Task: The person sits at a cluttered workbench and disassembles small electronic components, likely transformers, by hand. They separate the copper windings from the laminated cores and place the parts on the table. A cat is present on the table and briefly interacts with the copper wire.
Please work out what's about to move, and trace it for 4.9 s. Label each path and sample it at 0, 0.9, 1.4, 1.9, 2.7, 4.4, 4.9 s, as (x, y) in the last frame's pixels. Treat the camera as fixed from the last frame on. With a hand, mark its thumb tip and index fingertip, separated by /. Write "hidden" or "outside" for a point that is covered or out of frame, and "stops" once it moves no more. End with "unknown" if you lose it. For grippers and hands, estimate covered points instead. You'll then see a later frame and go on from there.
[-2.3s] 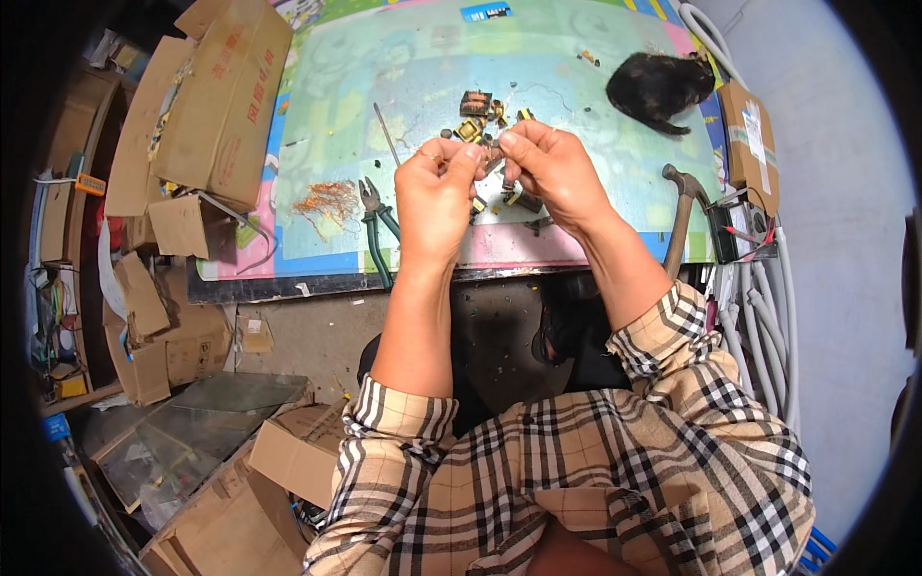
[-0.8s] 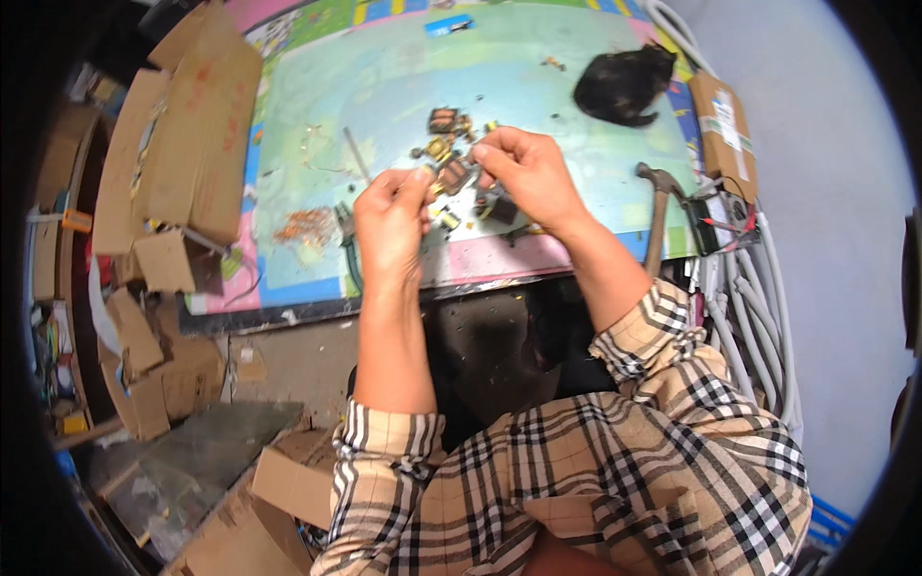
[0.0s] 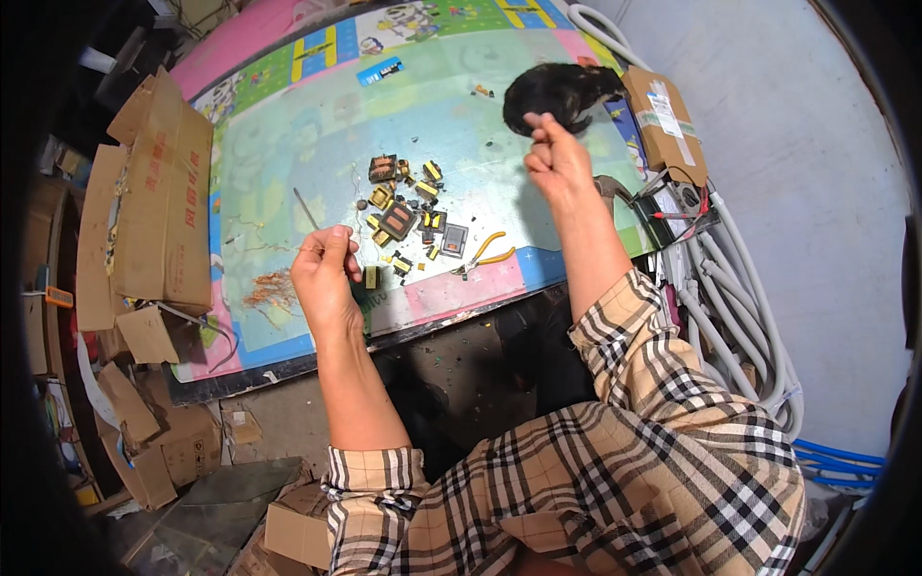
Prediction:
small copper-wound transformer bobbin: hidden (386, 263) (356, 244) (331, 268) (339, 250) (322, 277) (288, 277)
left hand: (339, 225)/(345, 233) (302, 266)/(313, 266) (312, 260)/(323, 261) (314, 262)/(330, 267) (308, 264)/(310, 254) (325, 281)/(326, 282) (276, 291)/(276, 289)
right hand: (545, 112)/(528, 116) (370, 216)/(353, 239) (358, 236)/(355, 250) (334, 275)/(347, 274) (343, 250)/(334, 245) (333, 283)/(319, 269) (377, 226)/(373, 221)

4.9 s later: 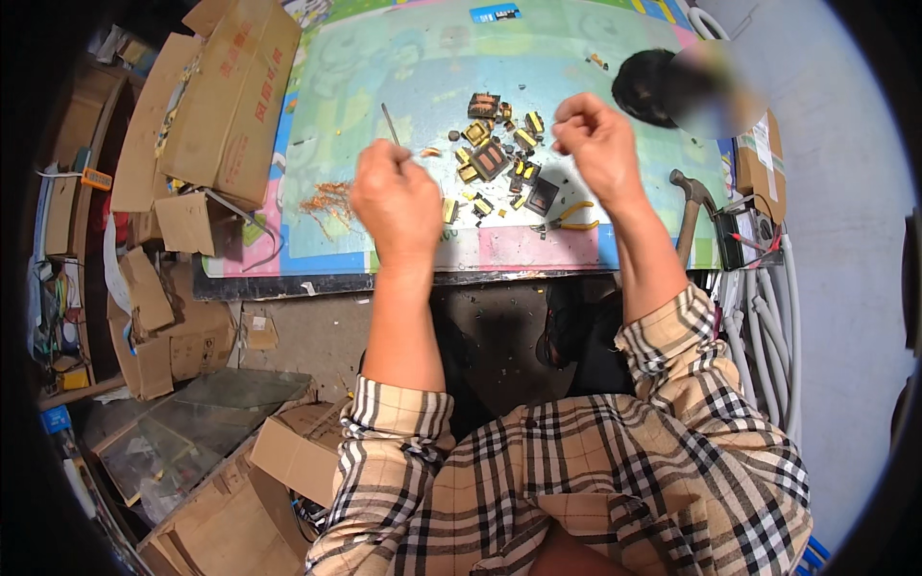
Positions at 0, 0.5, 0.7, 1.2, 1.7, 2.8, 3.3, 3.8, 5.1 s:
small copper-wound transformer bobbin: (431, 151) (489, 151) (490, 157) (489, 160) (481, 161) (493, 168) (485, 170) (478, 166) (477, 164)
left hand: (408, 164)/(410, 161) (467, 164)/(465, 168) (473, 168)/(470, 172) (477, 184)/(473, 189) (472, 184)/(466, 189) (488, 171)/(492, 180) (484, 173)/(486, 177) (470, 169)/(474, 174) (469, 166)/(472, 167)
right hand: (556, 130)/(552, 123) (500, 161)/(498, 142) (503, 161)/(501, 149) (499, 161)/(494, 158) (488, 164)/(485, 158) (517, 155)/(522, 148) (544, 174)/(549, 167) (554, 180)/(546, 172) (532, 234)/(551, 241)

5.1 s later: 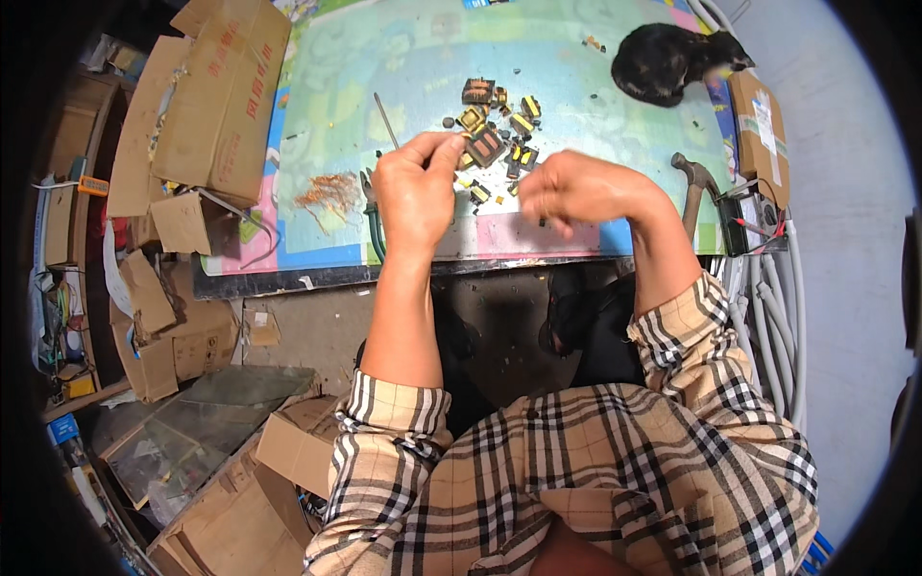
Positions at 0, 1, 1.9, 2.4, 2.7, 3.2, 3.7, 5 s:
small copper-wound transformer bobbin: (464, 138) (487, 136) (464, 150) (454, 134) (477, 147) (471, 133) (483, 139) (463, 135)
left hand: (455, 140)/(460, 142) (478, 140)/(479, 141) (456, 153)/(460, 158) (449, 139)/(449, 146) (472, 148)/(472, 143) (461, 140)/(461, 134) (474, 140)/(469, 133) (458, 139)/(455, 140)
right hand: (527, 213)/(548, 221) (509, 156)/(507, 160) (538, 146)/(537, 152) (524, 140)/(516, 128) (487, 151)/(481, 124) (494, 157)/(502, 151) (494, 165)/(508, 169) (526, 142)/(521, 148)

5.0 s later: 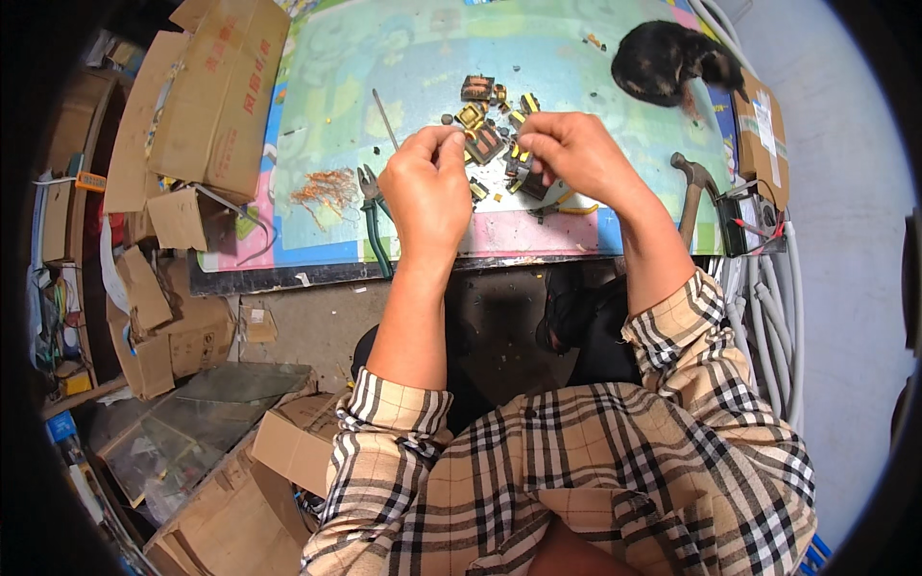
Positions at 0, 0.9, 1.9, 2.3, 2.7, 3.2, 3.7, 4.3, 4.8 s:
small copper-wound transformer bobbin: (464, 132) (492, 130) (492, 137) (503, 125) (506, 121) (512, 105) (510, 105) (526, 100) (549, 85)
left hand: (458, 137)/(456, 138) (486, 143)/(488, 153) (480, 157)/(484, 151) (483, 155)/(483, 160) (466, 140)/(467, 144) (520, 146)/(528, 155) (514, 179)/(513, 185) (518, 197)/(516, 205) (478, 192)/(476, 202)
right hand: (527, 141)/(521, 147) (502, 132)/(501, 142) (505, 132)/(501, 147) (507, 124)/(509, 133) (514, 121)/(517, 134) (518, 108)/(523, 120) (517, 104)/(520, 118) (528, 102)/(531, 113) (557, 90)/(549, 101)

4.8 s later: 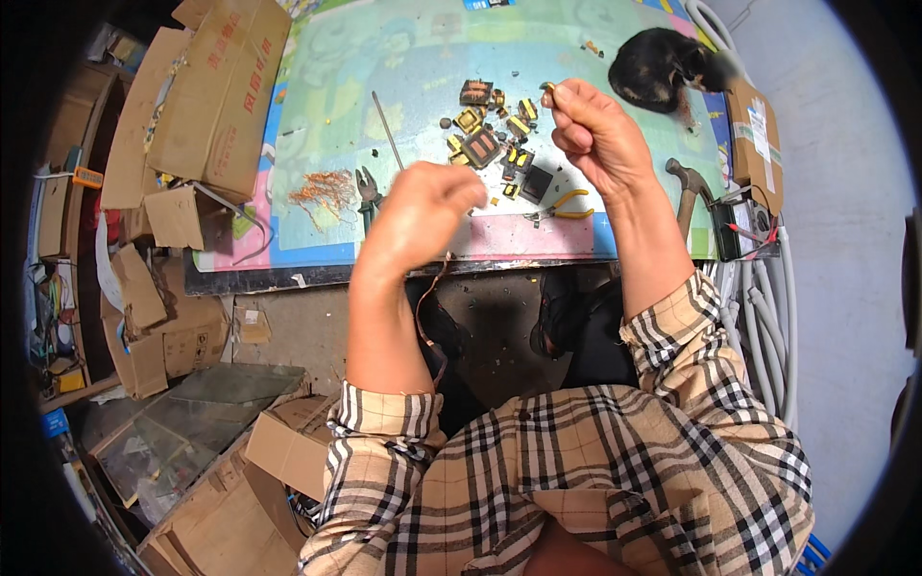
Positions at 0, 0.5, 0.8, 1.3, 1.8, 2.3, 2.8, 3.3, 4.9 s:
small copper-wound transformer bobbin: (547, 89) (518, 108) (483, 138) (489, 130) (484, 135) (480, 135) (494, 147) (492, 144) (446, 136)
thin copper wire strand: (428, 295) (400, 319) (431, 318) (447, 334) (463, 350) (576, 272) (582, 300) hidden (627, 233)
left hand: (477, 192)/(475, 202) (496, 170)/(496, 170) (476, 141)/(488, 155) (476, 157)/(473, 164) (477, 140)/(471, 130) (467, 136)/(460, 129) (488, 150)/(490, 156) (488, 146)/(490, 149) (445, 135)/(448, 144)
right hand: (555, 95)/(547, 105) (523, 108)/(528, 117) (493, 141)/(493, 144) (501, 126)/(493, 133) (492, 134)/(486, 147) (490, 148)/(493, 150) (511, 138)/(511, 137) (523, 138)/(524, 143) (519, 143)/(506, 124)

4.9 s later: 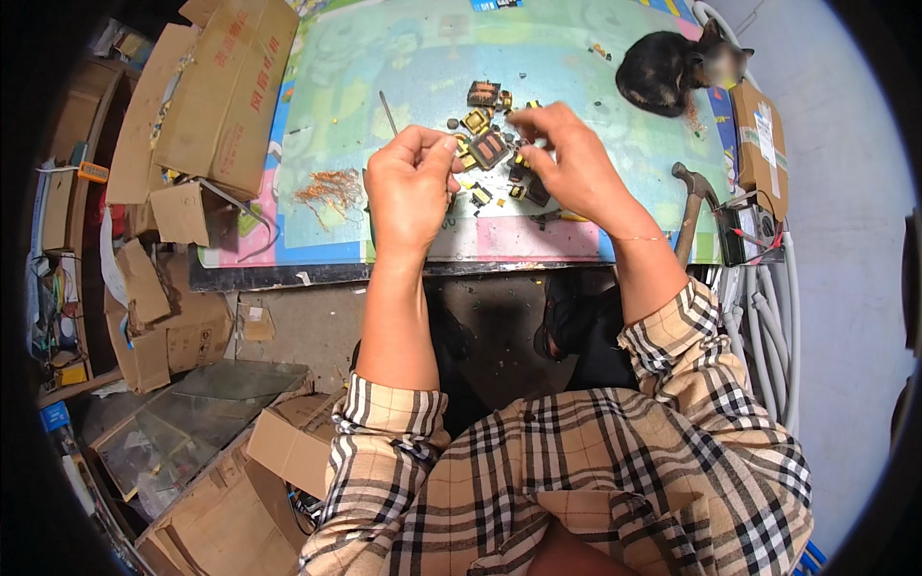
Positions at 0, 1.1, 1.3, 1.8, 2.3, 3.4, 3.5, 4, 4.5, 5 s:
small copper-wound transformer bobbin: (455, 140) (476, 144) (491, 147) (483, 141) (471, 140) (484, 150) (483, 152) (483, 157) (486, 156) (505, 149)
thin copper wire strand: (634, 238) (629, 288) (635, 276) (638, 275) (636, 270) (647, 262) (645, 262) (628, 233) (623, 237) (636, 234)
left hand: (454, 139)/(457, 147) (472, 142)/(476, 149) (487, 150)/(491, 158) (484, 144)/(487, 149) (471, 142)/(472, 149) (477, 159)/(478, 158) (473, 161)/(473, 159) (464, 157)/(464, 158) (450, 152)/(447, 152) (446, 158)/(448, 159)
right hand: (528, 147)/(515, 127) (509, 159)/(508, 159) (521, 146)/(516, 145) (515, 186)/(513, 186) (522, 181)/(516, 181) (496, 154)/(494, 156) (496, 156)/(494, 159) (495, 158)/(491, 162) (496, 152)/(496, 158) (509, 148)/(509, 154)

